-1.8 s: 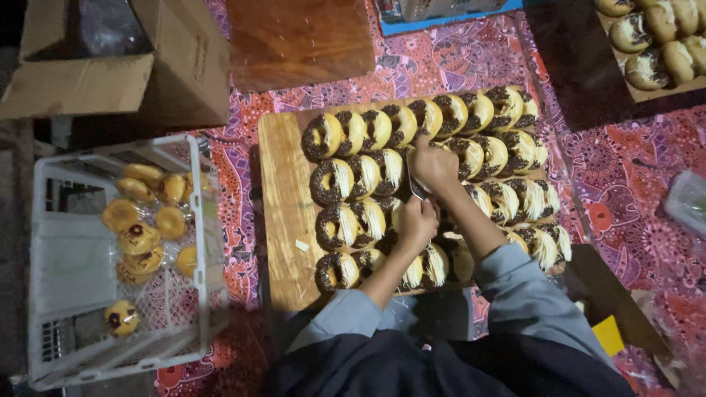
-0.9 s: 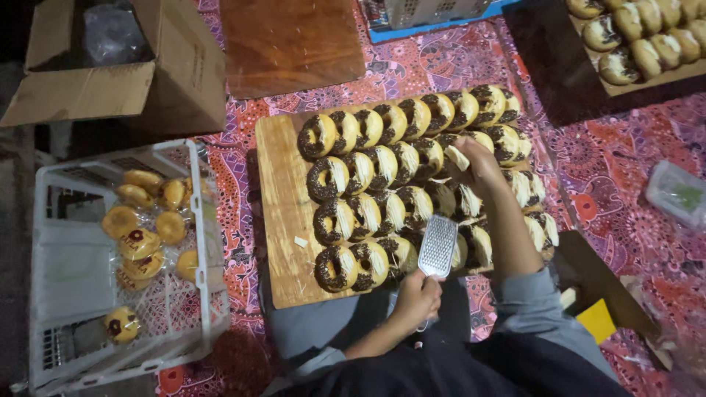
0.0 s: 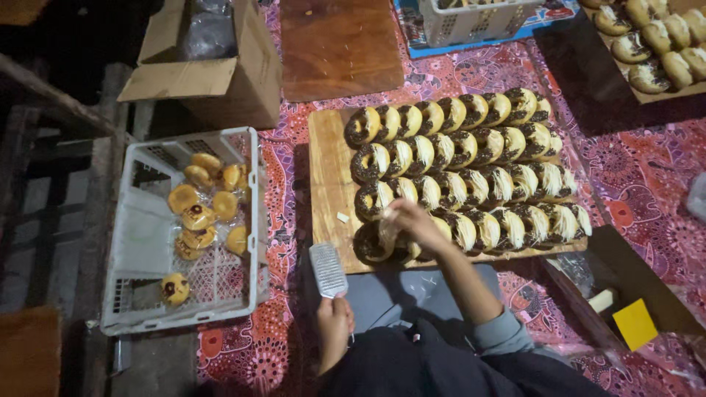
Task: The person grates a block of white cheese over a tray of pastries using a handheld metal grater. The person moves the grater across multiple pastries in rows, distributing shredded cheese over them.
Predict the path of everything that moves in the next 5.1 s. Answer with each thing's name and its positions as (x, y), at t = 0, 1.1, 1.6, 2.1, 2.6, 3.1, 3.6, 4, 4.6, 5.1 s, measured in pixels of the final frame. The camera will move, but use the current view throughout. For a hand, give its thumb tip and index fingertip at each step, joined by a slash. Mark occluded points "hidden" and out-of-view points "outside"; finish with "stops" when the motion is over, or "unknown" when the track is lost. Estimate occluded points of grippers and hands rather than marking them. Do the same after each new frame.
handheld metal grater: (328, 270) (274, 249) (318, 186) (297, 186) (568, 204) (580, 165) (568, 168) (568, 166) (566, 159) (570, 170)
block of white cheese: (388, 214) hidden hidden hidden (575, 244) (610, 177) (579, 150) (580, 153) (579, 158) (583, 149)
wooden tray of chocolate-sprinkled doughnuts: (443, 180) (433, 180) (429, 184) (424, 194) stops
small scrap of white cheese: (342, 217) (342, 217) (331, 213) (326, 211) hidden hidden hidden hidden hidden hidden
left hand: (341, 298)/(347, 294) (308, 260)/(308, 263) (338, 217)/(325, 218) (329, 213)/(318, 211) (575, 250)/(565, 242) (588, 185)/(586, 202) (578, 194)/(573, 195) (578, 189)/(573, 195) (577, 189)/(570, 193) (574, 198)/(572, 196)
right hand: (391, 218)/(386, 213) (576, 239)/(571, 243) (566, 243)/(564, 248) (582, 281)/(582, 276) (582, 248)/(576, 239) (614, 179)/(611, 179) (577, 150)/(581, 148) (575, 153)/(582, 151) (575, 155)/(580, 157) (580, 147)/(583, 147)

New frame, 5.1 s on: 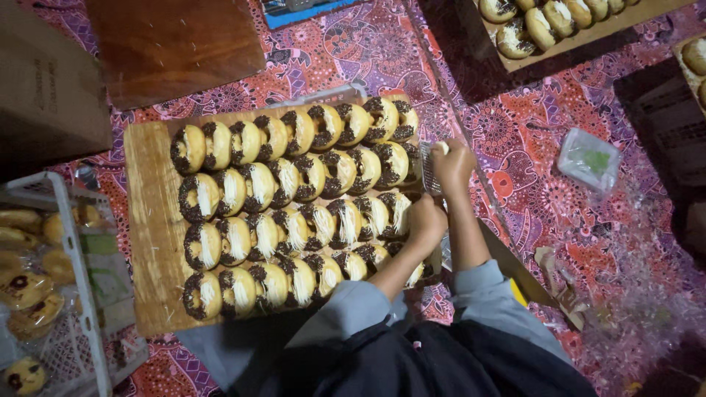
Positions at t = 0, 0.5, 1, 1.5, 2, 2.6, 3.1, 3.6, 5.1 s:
handheld metal grater: (430, 171) (427, 169) (425, 165) (423, 168) (421, 170) (422, 171) (437, 183) (425, 185) (445, 199)
block of white cheese: (440, 148) (447, 164) (441, 165) (438, 157) (435, 156) (438, 167) (457, 174) (478, 181) (484, 201)
left hand: (433, 204)/(433, 200) (435, 194)/(432, 200) (433, 188)/(430, 200) (433, 193)/(432, 204) (431, 194)/(433, 204) (429, 196)/(432, 204) (437, 215)/(432, 221) (432, 216)/(431, 221) (448, 228)/(453, 235)
right hand: (435, 146)/(441, 144) (437, 169)/(437, 161) (429, 164)/(430, 157) (429, 157)/(431, 151) (427, 158)/(427, 151) (423, 168)/(426, 164) (454, 150)/(457, 158) (492, 186)/(484, 173) (491, 212)/(486, 196)

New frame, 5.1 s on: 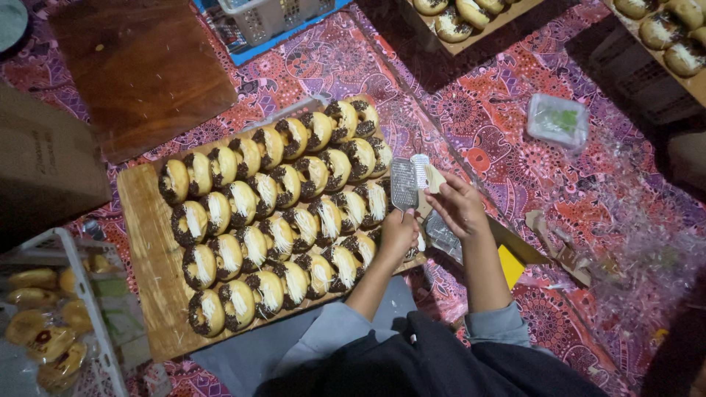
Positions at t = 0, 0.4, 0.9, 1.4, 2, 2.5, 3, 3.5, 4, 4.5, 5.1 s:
handheld metal grater: (404, 184) (374, 170) (385, 203) (397, 237) (389, 210) (392, 167) stops
block of white cheese: (434, 178) (428, 203) (445, 260) (476, 303) (427, 207) (403, 162) (389, 159) stops
left hand: (412, 211)/(418, 217) (414, 206)/(402, 194) (426, 262)/(417, 238) (425, 300)/(425, 273) (417, 247)/(413, 237) (403, 190)/(408, 202) (399, 188)/(399, 197) (400, 187)/(402, 198) (400, 189)/(401, 195) (407, 191)/(404, 193) (400, 192)/(405, 204)
right hand: (441, 186)/(435, 173) (436, 213)/(435, 195) (455, 276)/(455, 254) (486, 313)/(476, 283) (427, 254)/(429, 240) (401, 168)/(407, 162) (393, 158)/(395, 154) (390, 154)/(389, 150) (392, 155)/(391, 150) (396, 155)/(397, 149) (390, 158)/(392, 152)

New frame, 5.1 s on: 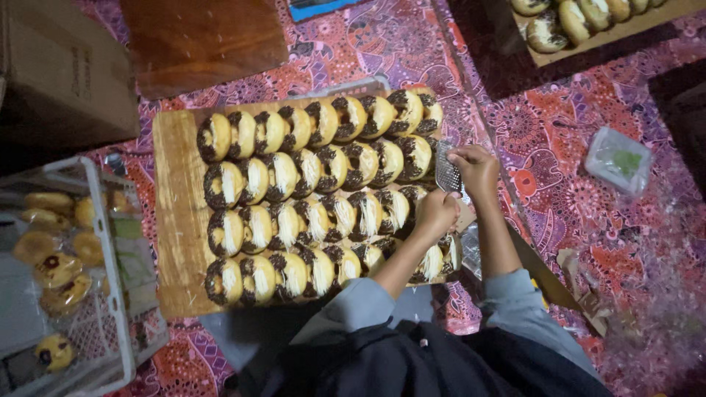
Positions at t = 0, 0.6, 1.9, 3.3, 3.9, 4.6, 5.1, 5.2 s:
handheld metal grater: (448, 169) (449, 172) (461, 156) (468, 164) (442, 100) (439, 160) (430, 302) (433, 311)
block of white cheese: (455, 156) (456, 153) hidden (506, 204) (452, 101) (490, 130) (506, 237) (512, 259)
left hand: (456, 196)/(458, 209) (458, 197)/(461, 204) (471, 179)/(469, 187) (471, 192)/(470, 188) (437, 126)/(441, 130) (427, 192)/(434, 199) (415, 334)/(420, 337) (415, 342)/(419, 342)
right hand: (452, 157)/(455, 152) (454, 154)/(456, 148) (533, 265)/(522, 267) (505, 209)/(509, 193) (455, 106)/(459, 89) (499, 133)/(488, 114) (504, 238)/(506, 231) (506, 255)/(514, 248)

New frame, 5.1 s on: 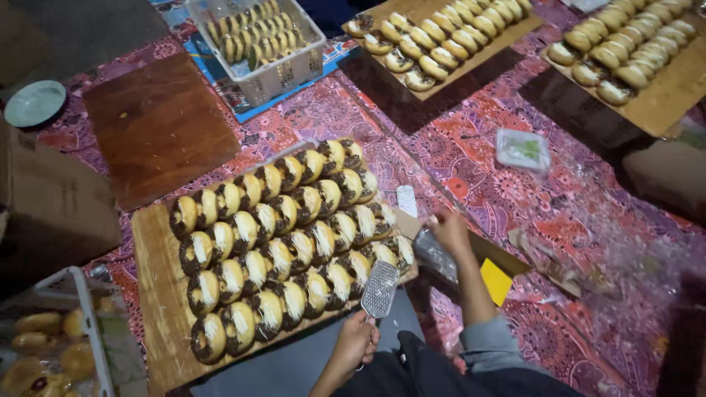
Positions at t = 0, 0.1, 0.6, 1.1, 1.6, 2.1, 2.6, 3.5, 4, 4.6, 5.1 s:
handheld metal grater: (379, 289) (383, 296) (395, 245) (359, 145) (353, 148) (357, 153) (366, 158) (366, 157) (359, 137) (367, 157) (359, 147)
block of white cheese: (431, 222) (444, 239) (432, 222) (366, 135) (354, 140) (353, 147) (362, 134) (349, 138) (360, 135) (356, 139) (358, 142)
left hand: (375, 322)/(379, 323) (376, 329)/(380, 329) (393, 272)/(396, 271) (373, 168)/(374, 165) (366, 166)/(369, 166) (371, 171)/(373, 171) (379, 179)/(382, 181) (379, 175)/(383, 178) (372, 154)/(377, 158) (380, 177)/(384, 179) (374, 163)/(379, 168)
right hand: (430, 223)/(431, 217) (437, 237)/(443, 230) (433, 229)/(432, 215) (365, 137)/(365, 127) (359, 142)/(355, 135) (357, 147)/(354, 142) (366, 137)/(364, 132) (349, 137)/(349, 133) (363, 135)/(362, 132) (358, 138)/(358, 132) (362, 140)/(361, 135)

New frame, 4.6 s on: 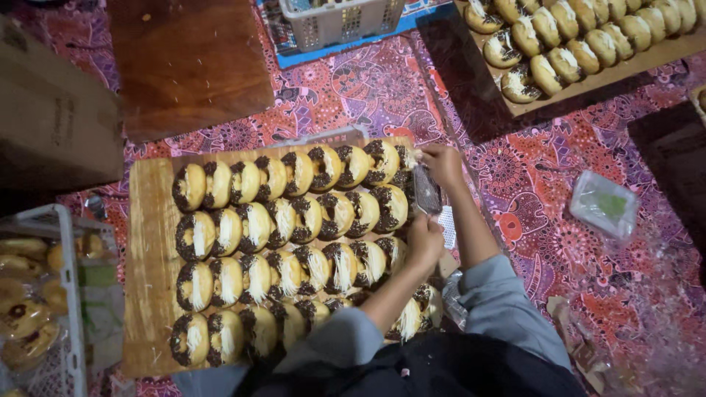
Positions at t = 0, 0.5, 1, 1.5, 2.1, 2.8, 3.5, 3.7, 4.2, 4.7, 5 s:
handheld metal grater: (426, 190) (420, 173) (434, 228) (382, 392) outside (426, 381) (412, 369) (403, 348) (408, 247) (402, 222) (403, 223)
block of white cheese: (417, 154) (418, 161) (429, 148) (545, 299) (554, 396) outside (511, 366) (481, 333) (419, 236) hidden hidden
left hand: (435, 220)/(438, 224) (432, 199)/(436, 206) (443, 256)/(449, 261) outside outside outside (395, 395)/outside (393, 377)/(391, 384) (407, 275)/(409, 288) (408, 247)/(406, 255) (407, 247)/(409, 256)
right hand: (420, 155)/(421, 147) (424, 161)/(424, 154) (435, 152)/(435, 144) (546, 297)/(549, 293) outside/(562, 388) outside/(521, 393) (507, 373)/(512, 360) (480, 338)/(483, 327) (417, 240)/(418, 232) (411, 213)/(406, 208) (413, 214)/(405, 212)

